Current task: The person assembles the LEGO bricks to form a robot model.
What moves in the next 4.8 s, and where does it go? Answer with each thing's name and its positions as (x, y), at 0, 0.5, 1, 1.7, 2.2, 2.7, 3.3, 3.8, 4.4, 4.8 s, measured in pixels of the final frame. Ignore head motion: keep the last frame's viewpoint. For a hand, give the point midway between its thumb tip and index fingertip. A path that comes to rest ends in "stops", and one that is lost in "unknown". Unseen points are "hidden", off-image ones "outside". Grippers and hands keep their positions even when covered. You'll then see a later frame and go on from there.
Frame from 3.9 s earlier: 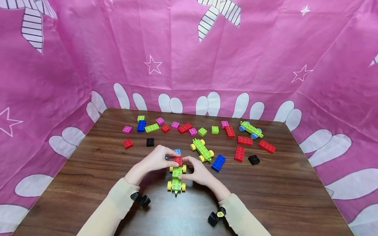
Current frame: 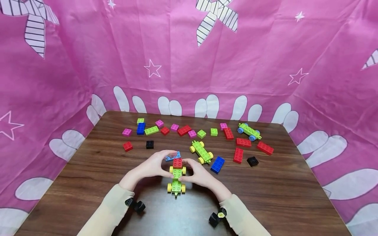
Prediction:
small red square brick: (177, 163) (177, 163) (177, 162) (161, 157) (150, 152) (145, 151) (141, 149) stops
green yellow-wheeled car with green brick: (177, 182) (176, 182) (176, 181) (160, 175) (149, 169) (143, 167) (140, 165) stops
left hand: (179, 165) (179, 170) (179, 170) (163, 165) (151, 158) (146, 156) (141, 155) stops
right hand: (182, 171) (183, 170) (183, 170) (166, 165) (154, 159) (148, 156) (145, 155) (149, 151) (169, 143) (190, 144)

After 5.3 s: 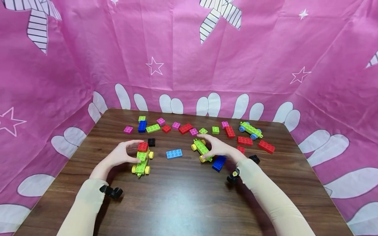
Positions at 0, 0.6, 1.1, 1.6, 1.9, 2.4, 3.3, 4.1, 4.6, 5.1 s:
green yellow-wheeled car base: (202, 149) (203, 150) (202, 150) (202, 149) (201, 149) (200, 148) (195, 162) (192, 170) stops
left hand: (144, 152) (144, 152) (144, 152) (144, 152) (144, 152) (150, 146) (185, 156) (191, 169) stops
right hand: (203, 147) (206, 149) (206, 149) (205, 150) (205, 150) (202, 148) (197, 163) (193, 172) stops

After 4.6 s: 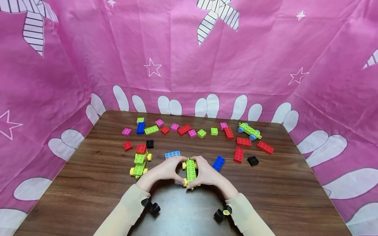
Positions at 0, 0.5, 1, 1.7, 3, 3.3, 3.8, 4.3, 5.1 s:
right hand: (192, 174) (195, 173) (196, 175) (196, 176) (197, 154) (201, 143) (199, 136) (196, 133) (195, 136)

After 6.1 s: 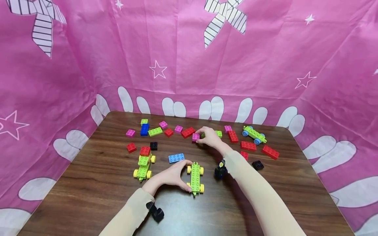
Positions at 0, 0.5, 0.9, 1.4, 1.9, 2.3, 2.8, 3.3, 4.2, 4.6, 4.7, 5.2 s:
small pink square brick: (196, 137) (198, 138) (201, 143) (199, 158) (198, 167) (197, 169) stops
right hand: (199, 138) (201, 139) (204, 145) (202, 160) (200, 170) (199, 172) stops

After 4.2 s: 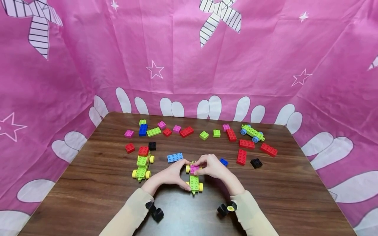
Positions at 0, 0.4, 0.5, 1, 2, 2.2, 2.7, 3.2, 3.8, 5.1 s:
left hand: (195, 177) (195, 178) (195, 178) (195, 178) (195, 178) (195, 177) (195, 177) (195, 176) (193, 174) (165, 132)

